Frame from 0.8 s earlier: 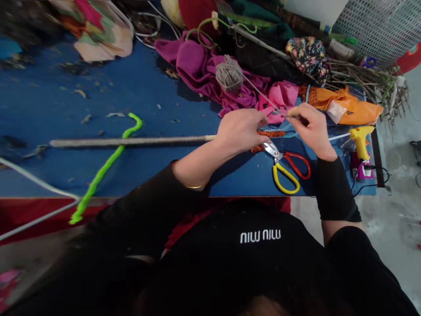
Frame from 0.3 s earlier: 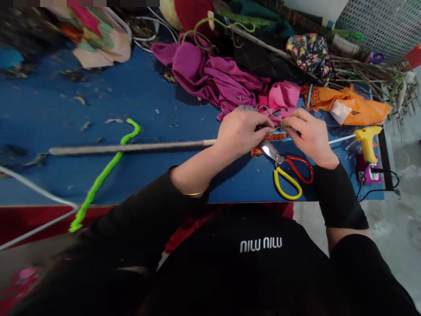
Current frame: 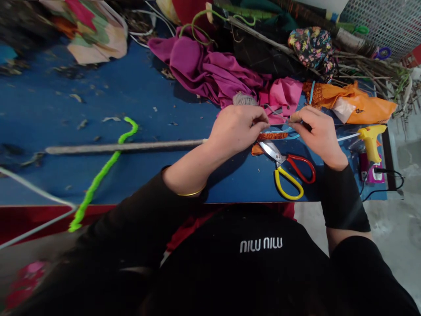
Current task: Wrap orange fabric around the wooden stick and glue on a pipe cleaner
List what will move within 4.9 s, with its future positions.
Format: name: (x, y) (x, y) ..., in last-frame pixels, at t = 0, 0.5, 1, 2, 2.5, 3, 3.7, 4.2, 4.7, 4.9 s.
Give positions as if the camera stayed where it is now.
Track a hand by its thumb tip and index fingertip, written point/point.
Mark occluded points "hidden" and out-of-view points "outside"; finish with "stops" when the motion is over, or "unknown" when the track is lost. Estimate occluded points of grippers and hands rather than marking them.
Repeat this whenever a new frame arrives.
wooden stick wrapped with orange fabric: (170, 145) (173, 145) (175, 145) (174, 146) (161, 151) (159, 152) (160, 154) stops
scissors with red and yellow handles: (285, 165) (285, 165) (285, 165) (285, 165) (285, 165) (287, 160) (326, 171) stops
left hand: (263, 124)/(265, 126) (258, 131)/(262, 135) (257, 133)/(258, 138) (256, 136)/(258, 141) (247, 139)/(251, 145) (250, 138)/(253, 141) (251, 140)/(254, 143) (251, 141)/(253, 146) (248, 143)/(251, 147) (244, 143)/(247, 147)
right hand: (291, 123)/(285, 126) (292, 135)/(292, 139) (294, 134)/(292, 137) (294, 140)/(290, 143) (289, 138)/(286, 139) (300, 170)/(294, 155) (330, 189)/(339, 176) (283, 156)/(273, 142) (281, 160)/(272, 146) (280, 161)/(272, 146)

